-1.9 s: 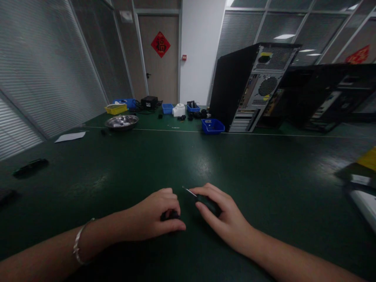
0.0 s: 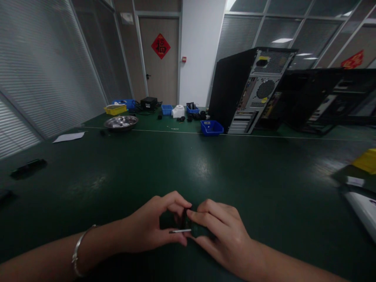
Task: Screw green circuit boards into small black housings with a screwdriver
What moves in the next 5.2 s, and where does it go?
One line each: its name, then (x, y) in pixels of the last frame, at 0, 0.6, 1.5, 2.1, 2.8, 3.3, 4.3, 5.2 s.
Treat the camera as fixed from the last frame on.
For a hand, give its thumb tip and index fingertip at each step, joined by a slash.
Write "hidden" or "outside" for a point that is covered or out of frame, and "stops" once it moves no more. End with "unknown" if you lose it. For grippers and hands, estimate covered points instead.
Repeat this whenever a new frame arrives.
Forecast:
screwdriver with dark green handle: (196, 230) (199, 224) (198, 220) (200, 204) (198, 204) (200, 202) (199, 205) (198, 209)
small black housing with green circuit board: (184, 219) (177, 189) (172, 183) (169, 179) (178, 195) (177, 193) (174, 194) (175, 195)
left hand: (188, 249)/(191, 210) (178, 195)/(181, 179) unknown
right hand: (192, 231)/(188, 218) (188, 230)/(185, 198) (189, 227)/(184, 214) (194, 210)/(187, 189) (194, 208)/(182, 193) (197, 208)/(186, 194) (195, 210)/(182, 197) (194, 214)/(182, 201)

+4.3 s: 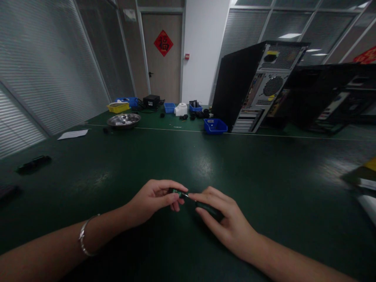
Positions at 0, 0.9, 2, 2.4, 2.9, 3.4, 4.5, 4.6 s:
screwdriver with dark green handle: (203, 206) (203, 210) (203, 205) (203, 204) (203, 206) (202, 209) (207, 198) (206, 198)
small black housing with green circuit board: (177, 193) (179, 195) (177, 195) (177, 193) (178, 194) (177, 195) (177, 213) (177, 215)
left hand: (182, 197)/(188, 191) (182, 198)/(189, 194) (182, 201)/(190, 193) (178, 197)/(186, 192) (180, 197)/(187, 196) (180, 197)/(187, 198) (181, 220)/(183, 227) (180, 228)/(185, 227)
right hand: (199, 211)/(186, 197) (198, 215)/(186, 201) (199, 209)/(188, 196) (200, 208)/(188, 195) (198, 210)/(187, 197) (198, 213)/(185, 200) (202, 201)/(193, 191) (202, 201)/(192, 191)

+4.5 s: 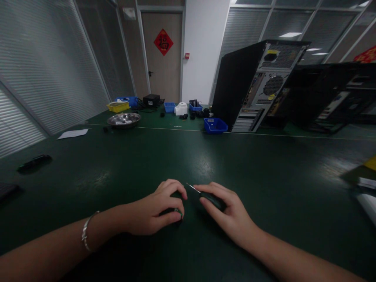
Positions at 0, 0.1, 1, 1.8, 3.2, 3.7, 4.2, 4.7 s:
screwdriver with dark green handle: (207, 197) (206, 197) (204, 206) (198, 222) (202, 231) (200, 225) (201, 223) (200, 230)
small black housing with green circuit board: (177, 211) (177, 213) (181, 224) (179, 212) (187, 218) (188, 209) (138, 148) hidden
left hand: (181, 218)/(183, 225) (180, 225)/(185, 225) (182, 236)/(187, 222) (181, 228)/(187, 211) (191, 243)/(194, 216) (191, 222)/(197, 201) (137, 144)/(140, 142) unknown
right hand: (202, 199)/(193, 189) (202, 200)/(192, 190) (199, 213)/(192, 207) (192, 233)/(197, 219) (195, 231)/(192, 222) (195, 227)/(189, 216) (200, 225)/(186, 206) (196, 237)/(184, 225)

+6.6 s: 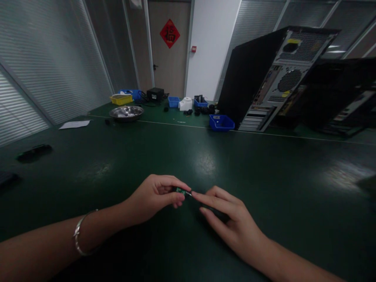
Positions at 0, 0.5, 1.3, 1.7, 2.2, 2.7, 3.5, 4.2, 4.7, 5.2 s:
screwdriver with dark green handle: (210, 209) (209, 210) (208, 211) (210, 205) (211, 204) (210, 204) (209, 207) (209, 208) (214, 201) (213, 201)
small black housing with green circuit board: (182, 192) (183, 194) (183, 192) (178, 180) (182, 199) (181, 197) (182, 192) (184, 194) (181, 213) (181, 213)
left hand: (186, 199)/(193, 193) (187, 199)/(192, 194) (188, 201)/(191, 189) (178, 178)/(180, 174) (184, 207)/(195, 193) (185, 214)/(192, 193) (185, 198)/(194, 191) (186, 199)/(196, 194) (186, 218)/(189, 213) (192, 241)/(182, 205)
right hand: (204, 210)/(190, 193) (204, 212)/(190, 195) (203, 213)/(189, 197) (205, 207)/(193, 192) (206, 208)/(194, 195) (204, 207)/(192, 195) (204, 209)/(192, 197) (204, 211)/(191, 199) (207, 202)/(197, 190) (206, 206)/(198, 191)

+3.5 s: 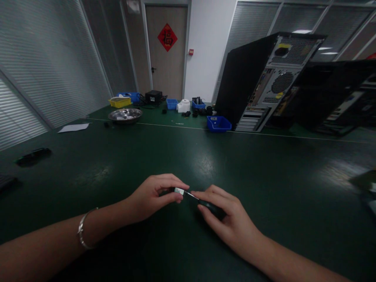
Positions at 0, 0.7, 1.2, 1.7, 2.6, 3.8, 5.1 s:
screwdriver with dark green handle: (205, 204) (205, 205) (210, 198) (209, 199) (200, 220) (204, 212) (209, 211)
small black housing with green circuit board: (179, 191) (181, 193) (179, 212) (178, 211) (183, 194) (189, 209) (114, 143)
left hand: (182, 197)/(191, 190) (183, 198)/(192, 193) (184, 216)/(187, 211) (189, 238)/(180, 204) (181, 207)/(189, 185) (193, 228)/(194, 202) (115, 133)/(116, 132)
right hand: (201, 206)/(189, 195) (200, 209)/(188, 197) (204, 200)/(193, 189) (202, 203)/(194, 190) (203, 224)/(188, 219) (195, 216)/(190, 207) (203, 214)/(192, 205)

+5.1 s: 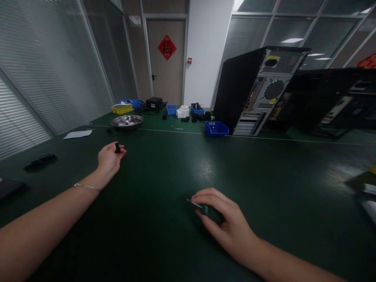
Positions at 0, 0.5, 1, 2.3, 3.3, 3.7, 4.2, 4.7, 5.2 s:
small black housing with green circuit board: (117, 148) (123, 146) (181, 195) (181, 193) (180, 193) (180, 191) (183, 193) (185, 192) (181, 190)
left hand: (118, 139)/(119, 138) (124, 139)/(124, 137) (185, 202)/(191, 185) (182, 198)/(189, 193) (183, 198)/(190, 194) (183, 197)/(190, 190) (185, 194)/(188, 186) (182, 192)/(190, 180) (182, 192)/(188, 186)
right hand: (201, 213)/(190, 204) (201, 210)/(192, 204) (199, 209)/(193, 193) (199, 208)/(187, 193) unknown

